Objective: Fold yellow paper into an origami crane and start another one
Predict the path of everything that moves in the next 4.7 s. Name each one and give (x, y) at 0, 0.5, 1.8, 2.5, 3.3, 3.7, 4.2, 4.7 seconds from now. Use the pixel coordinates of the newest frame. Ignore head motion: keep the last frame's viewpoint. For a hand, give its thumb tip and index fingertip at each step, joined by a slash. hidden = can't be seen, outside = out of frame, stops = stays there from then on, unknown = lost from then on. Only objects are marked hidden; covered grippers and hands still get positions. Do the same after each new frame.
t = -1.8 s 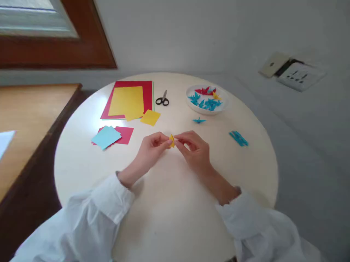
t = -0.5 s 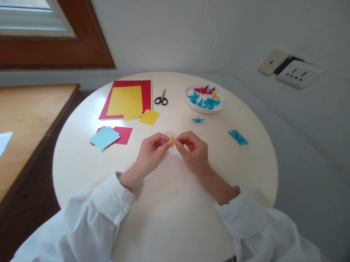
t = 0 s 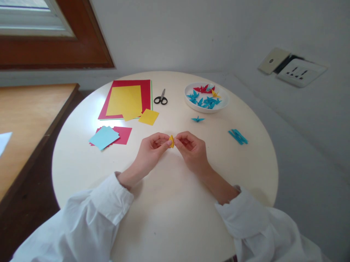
yellow origami crane: (172, 141) (169, 142) (167, 141) (170, 137) (170, 139) (167, 138) stops
left hand: (175, 141)/(172, 142) (173, 141)/(170, 142) (171, 139)/(168, 142) (170, 135)/(171, 139) (169, 138)/(170, 141) (163, 133)/(164, 138) (158, 130)/(160, 135) (159, 130)/(162, 134)
right hand: (174, 140)/(176, 142) (173, 141)/(174, 145) (168, 144)/(169, 147) (171, 142)/(172, 142) (169, 143)/(169, 143) (172, 140)/(171, 142) (173, 139)/(173, 142) (173, 138)/(174, 141)

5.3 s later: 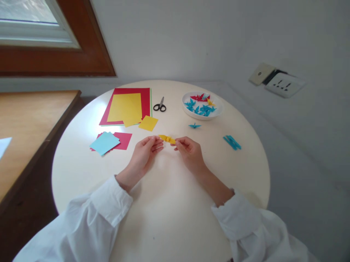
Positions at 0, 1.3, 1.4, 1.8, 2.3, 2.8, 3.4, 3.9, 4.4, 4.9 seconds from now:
yellow origami crane: (167, 139) (201, 104) stops
small yellow origami paper: (148, 123) (148, 123) (148, 123) (148, 123) (148, 123) (148, 125) (167, 141) (169, 140) (173, 148) (173, 151)
left hand: (158, 136)/(160, 139) (154, 137)/(153, 141) (152, 136)/(146, 143) (120, 127)/(111, 136) (118, 127)/(110, 135) (127, 127)/(119, 134) (160, 147)/(161, 144) (160, 146)/(161, 144) (165, 154)/(167, 153) (165, 162)/(171, 157)
right hand: (173, 141)/(174, 145) (215, 95)/(219, 94) (225, 76)/(224, 75) (157, 104)/(157, 104) (147, 125)/(153, 119) (149, 124)/(151, 120) (166, 138)/(167, 132) (183, 136)/(182, 130) (177, 153)/(176, 155) (177, 150)/(177, 154)

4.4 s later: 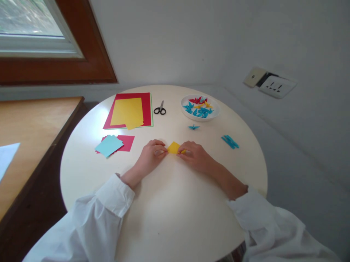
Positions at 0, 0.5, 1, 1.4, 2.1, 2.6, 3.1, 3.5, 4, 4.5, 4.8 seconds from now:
left hand: (168, 155)/(169, 153) (168, 162)/(173, 157) (168, 167)/(171, 158) (180, 179)/(180, 163) (185, 186)/(185, 164) (185, 184)/(185, 165) (184, 183)/(185, 164) stops

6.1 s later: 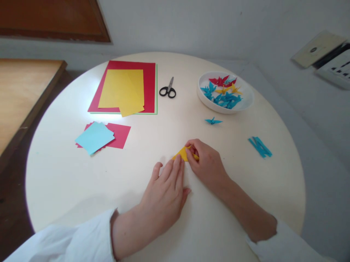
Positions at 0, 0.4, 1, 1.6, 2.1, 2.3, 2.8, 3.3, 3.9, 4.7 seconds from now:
small yellow origami paper: (184, 154) (184, 152) (188, 153) (188, 154) (185, 152) (184, 151) (186, 148) (185, 155) (194, 150) (178, 152)
left hand: (188, 184)/(183, 162) (188, 181)/(186, 159) (187, 179)/(188, 159) (184, 179)/(183, 160) (175, 167)/(178, 159) (177, 159)/(179, 156) (175, 151)/(179, 151) (178, 151)/(174, 159) (166, 136)/(166, 147) (176, 146)/(173, 149)
right hand: (189, 149)/(186, 149) (189, 149)/(185, 147) (205, 153)/(198, 147) (195, 174)/(184, 163) (188, 160)/(184, 150) (187, 155)/(184, 151) (186, 155)/(183, 151) (186, 145)/(187, 148) (200, 139)/(199, 142) (197, 145)/(194, 138)

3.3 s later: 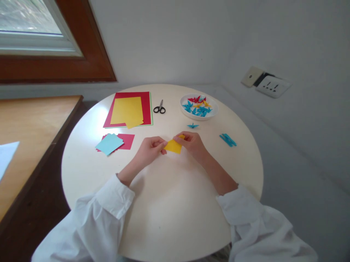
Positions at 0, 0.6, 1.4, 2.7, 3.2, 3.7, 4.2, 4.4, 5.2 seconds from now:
small yellow origami paper: (174, 146) (178, 141) (169, 144) (168, 147) stops
left hand: (169, 143)/(167, 150) (160, 133)/(161, 142) (167, 140)/(166, 144) (166, 150)/(167, 156) (166, 150)/(166, 156) (166, 151)/(164, 154) stops
right hand: (173, 139)/(175, 142) (180, 132)/(181, 136) (180, 139)/(178, 135) (177, 150)/(175, 154) (178, 149)/(178, 151) stops

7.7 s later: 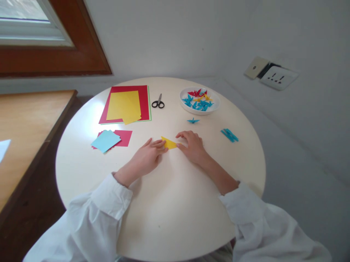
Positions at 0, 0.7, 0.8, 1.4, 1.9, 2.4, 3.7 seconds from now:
small yellow origami paper: (168, 144) (169, 144) (170, 143) (169, 144) (168, 145) (163, 135) (161, 143)
left hand: (160, 153)/(170, 152) (161, 153)/(170, 151) (161, 153)/(169, 151) (166, 148)/(169, 147) (163, 146)/(166, 147) (159, 135)/(156, 134) (160, 136)/(160, 139)
right hand: (180, 144)/(177, 139) (182, 150)/(177, 148) (185, 149)/(179, 147) (177, 148)/(172, 145) (176, 146)/(174, 148) (163, 138)/(161, 128) (169, 137)/(166, 137)

